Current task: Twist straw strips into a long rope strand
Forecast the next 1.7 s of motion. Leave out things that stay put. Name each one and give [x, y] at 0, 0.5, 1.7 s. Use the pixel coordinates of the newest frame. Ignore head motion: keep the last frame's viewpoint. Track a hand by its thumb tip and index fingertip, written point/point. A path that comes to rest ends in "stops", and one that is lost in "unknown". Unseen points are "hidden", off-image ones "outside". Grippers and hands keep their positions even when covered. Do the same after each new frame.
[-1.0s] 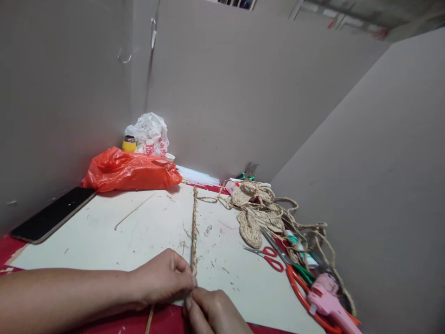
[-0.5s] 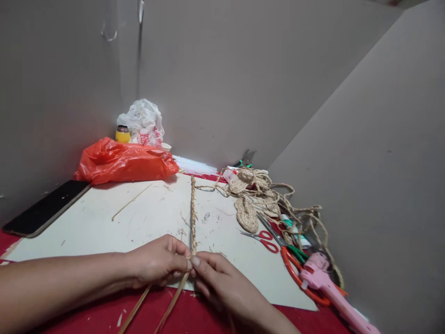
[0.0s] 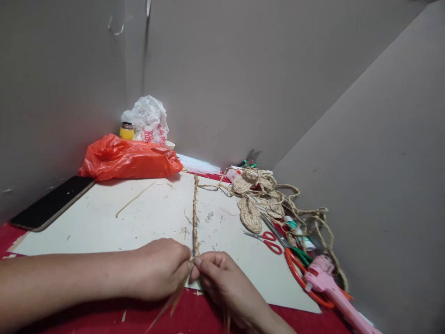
left hand: [192, 266]/[185, 282] [197, 321]/[194, 327] [192, 265]/[191, 279]
right hand: [194, 254]/[197, 278] [193, 262]/[194, 276] [200, 273]/[206, 297]

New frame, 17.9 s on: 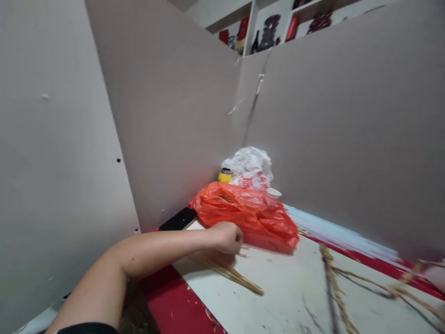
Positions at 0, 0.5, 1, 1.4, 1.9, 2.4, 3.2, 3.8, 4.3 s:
thin straw strip: [238, 253] [222, 305] outside outside outside outside hidden hidden hidden
left hand: [239, 248]/[239, 249] [293, 304]/[279, 297] outside outside outside outside outside outside outside

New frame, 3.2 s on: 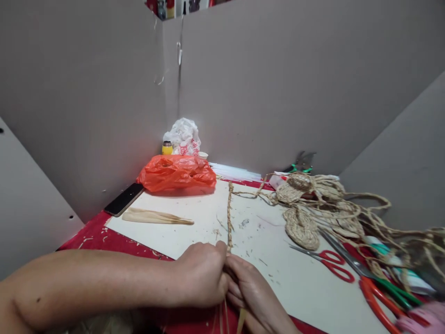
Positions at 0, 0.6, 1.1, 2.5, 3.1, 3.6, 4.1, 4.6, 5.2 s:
braided straw rope: [229, 227] [226, 231] [226, 230] [225, 236] [226, 235] [226, 230] [225, 233] [226, 235] [224, 237]
left hand: [223, 278]/[223, 264] [218, 248]/[223, 243] [221, 255]/[226, 253] [230, 266]/[224, 264] [232, 271]/[227, 268] [232, 265]/[228, 256] [219, 270]/[227, 273] [225, 290]/[229, 257] [222, 266]/[221, 282]
right hand: [218, 254]/[228, 273] [220, 252]/[219, 273] [222, 254]/[215, 254] [223, 267]/[220, 285] [223, 307]/[216, 300] [224, 253]/[222, 271] [219, 268]/[226, 288] [213, 262]/[218, 283] [220, 266]/[223, 287]

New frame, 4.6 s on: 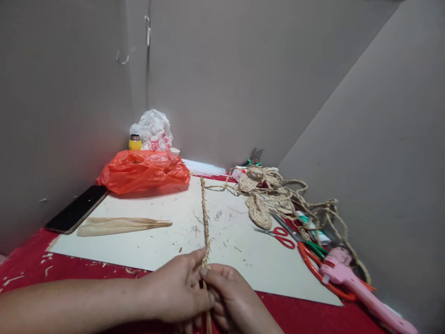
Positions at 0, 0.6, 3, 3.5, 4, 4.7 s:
braided straw rope: [207, 232] [205, 234] [198, 214] [201, 197] [201, 184] [195, 168]
left hand: [213, 292]/[209, 253] [207, 266]/[208, 285] unknown
right hand: [198, 265]/[204, 287] [206, 267]/[209, 289] [198, 188]/[201, 196] [208, 170]/[209, 173] [229, 157]/[233, 158] [202, 169]/[201, 169]

